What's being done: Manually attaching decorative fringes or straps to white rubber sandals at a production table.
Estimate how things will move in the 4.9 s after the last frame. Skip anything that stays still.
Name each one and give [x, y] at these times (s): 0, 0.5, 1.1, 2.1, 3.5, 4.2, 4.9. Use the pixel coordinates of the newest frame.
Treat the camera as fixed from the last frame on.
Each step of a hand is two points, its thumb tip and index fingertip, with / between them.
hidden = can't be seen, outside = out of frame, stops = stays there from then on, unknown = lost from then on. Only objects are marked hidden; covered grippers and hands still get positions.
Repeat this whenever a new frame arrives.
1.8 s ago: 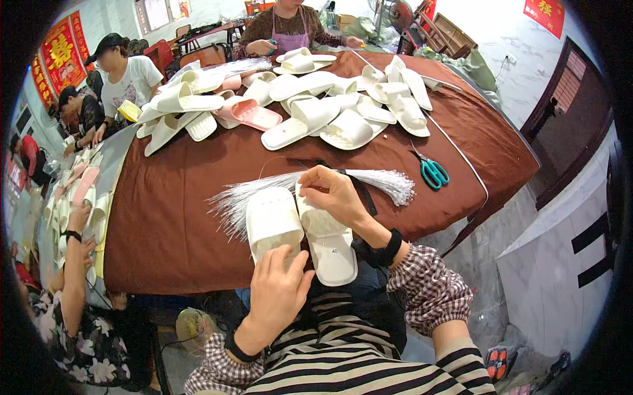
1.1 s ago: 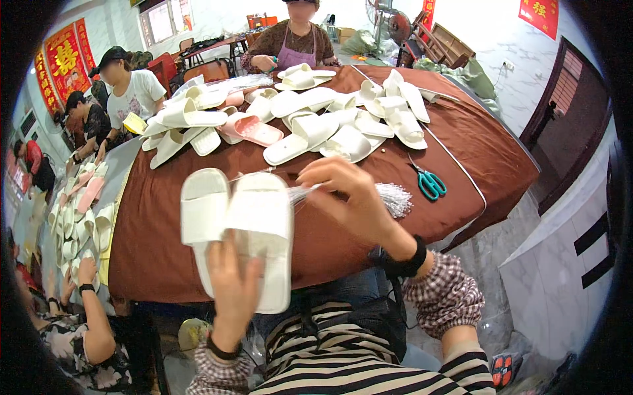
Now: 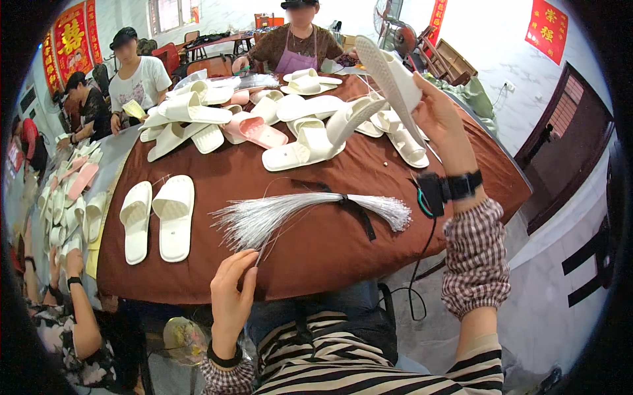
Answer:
white rubber sandal: [393, 84] [409, 146] [285, 206] [344, 204] [384, 257] [311, 221] [336, 218]
white rubber sandal: [354, 118] [337, 189] [363, 251] [252, 233] [291, 222] [292, 263] [285, 224]
left hand: [253, 269]/[254, 254] [311, 286]/[290, 239] [248, 245]/[239, 225] [250, 269]/[246, 238] [258, 264]/[256, 242] [267, 261]/[273, 243] [276, 256]/[273, 234]
right hand: [415, 76]/[404, 77] [475, 144]/[423, 120] [288, 225]/[291, 195] [358, 219]/[358, 214] [410, 247]/[389, 238] [330, 263]/[340, 219] [340, 212]/[327, 204]

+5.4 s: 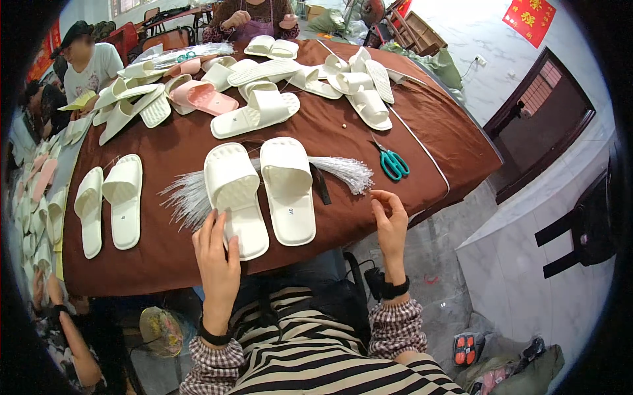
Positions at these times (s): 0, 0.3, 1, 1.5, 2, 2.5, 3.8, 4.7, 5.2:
thin white plastic tie string: hidden hidden hidden [349, 217] [363, 294] [311, 278] [260, 154] [240, 144] [230, 138]
left hand: [231, 240]/[224, 214] [205, 223]/[197, 197] unknown
right hand: [373, 199]/[370, 190] [362, 190]/[367, 190] [468, 235]/[465, 228] [461, 258]/[460, 255] [477, 264]/[471, 263] [361, 213]/[359, 209] [278, 138]/[274, 136] [231, 148]/[223, 151] [249, 148]/[234, 143]

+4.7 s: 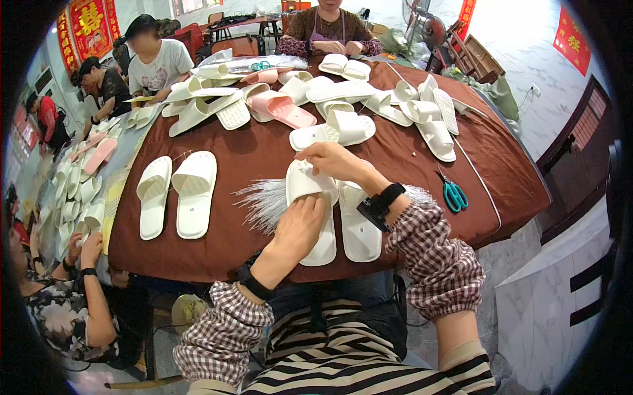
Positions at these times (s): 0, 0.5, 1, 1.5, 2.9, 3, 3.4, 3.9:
thin white plastic tie string: [320, 160] [312, 153] [333, 149] [330, 151] [327, 160] stops
left hand: [316, 217]/[318, 208] [306, 160]/[306, 144] [321, 158]/[328, 155] [323, 156]/[329, 156] [323, 163]/[324, 161] stops
right hand: [310, 162]/[301, 163] [329, 165]/[316, 158] [343, 147]/[340, 140] [335, 156]/[338, 142] [334, 160]/[332, 156] [333, 161]/[331, 158] stops

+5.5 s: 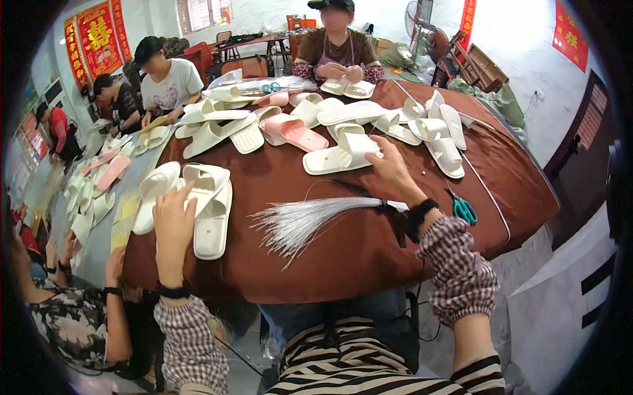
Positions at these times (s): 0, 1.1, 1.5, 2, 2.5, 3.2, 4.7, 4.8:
white rubber sandal: [344, 155] [384, 67] [456, 176] [433, 232] [376, 238] stops
white rubber sandal: [346, 131] [340, 171] [356, 207] [313, 220] [328, 234] stops
left hand: [194, 200]/[189, 185] [320, 249]/[290, 205] [330, 231]/[306, 180] [313, 238]/[299, 213] [320, 249]/[302, 217] [373, 294]/[374, 265] [375, 288]/[373, 259] [375, 287]/[373, 259]
right hand: [366, 154]/[371, 138] [438, 116]/[418, 107] [449, 144]/[428, 146] [440, 181]/[424, 177] [376, 207]/[373, 195] [447, 244]/[447, 238] [565, 324]/[566, 317] [567, 322]/[567, 316]

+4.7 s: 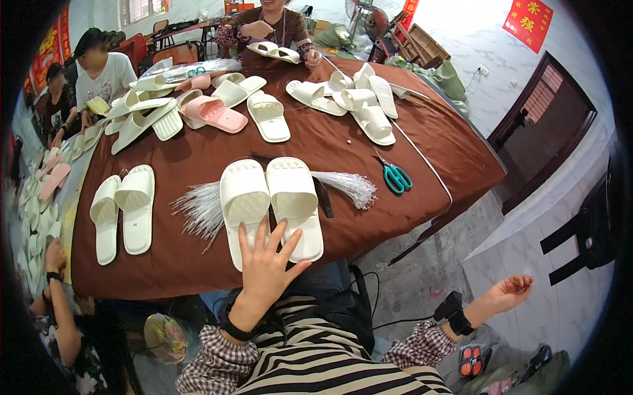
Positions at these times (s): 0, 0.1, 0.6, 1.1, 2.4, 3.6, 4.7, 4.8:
thin white plastic tie string: hidden hidden [363, 293] [337, 276] [288, 181] hidden [245, 167] [246, 166]
left hand: [307, 264]/[299, 234] [306, 263]/[298, 233] [347, 304]/[350, 290] [288, 298]/[280, 297] [259, 224]/[253, 224] [262, 220]/[255, 219] [244, 176]/[250, 166] [245, 176]/[250, 167]
right hand: [531, 283]/[530, 277] [533, 282]/[532, 276] [406, 278]/[409, 263] [410, 221]/[409, 217] [322, 161]/[318, 157] [232, 170]/[238, 163] [249, 174]/[250, 175] [249, 174]/[250, 173]

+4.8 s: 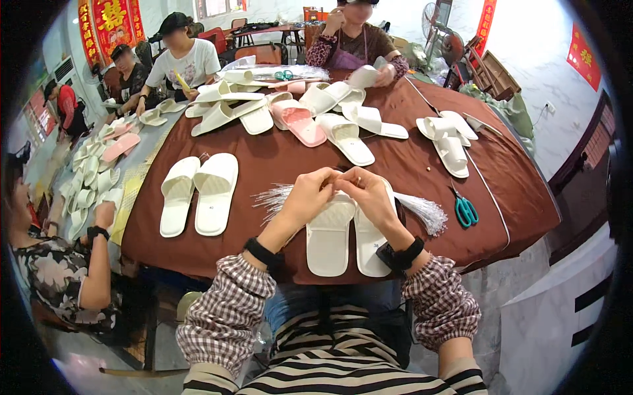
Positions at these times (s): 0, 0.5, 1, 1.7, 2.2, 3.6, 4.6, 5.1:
white rubber sandal: [374, 229] [374, 229] [374, 229] [374, 229] [374, 229] [375, 234] [243, 184] [222, 180]
white rubber sandal: [329, 227] [329, 227] [329, 227] [329, 227] [329, 227] [332, 210] [211, 149] [192, 164]
left hand: [333, 185]/[339, 177] [335, 176]/[335, 176] [339, 176]/[340, 178] [338, 179]/[339, 179] [335, 179]/[337, 179] [353, 245]/[361, 217] [228, 183]/[223, 171] [237, 224]/[235, 212]
right hand: [338, 183]/[338, 183] [348, 172]/[345, 165] [350, 173]/[349, 169] [348, 174]/[344, 170] [347, 174]/[344, 172] [346, 173]/[347, 171] [383, 133]/[380, 136] [374, 126]/[373, 113]

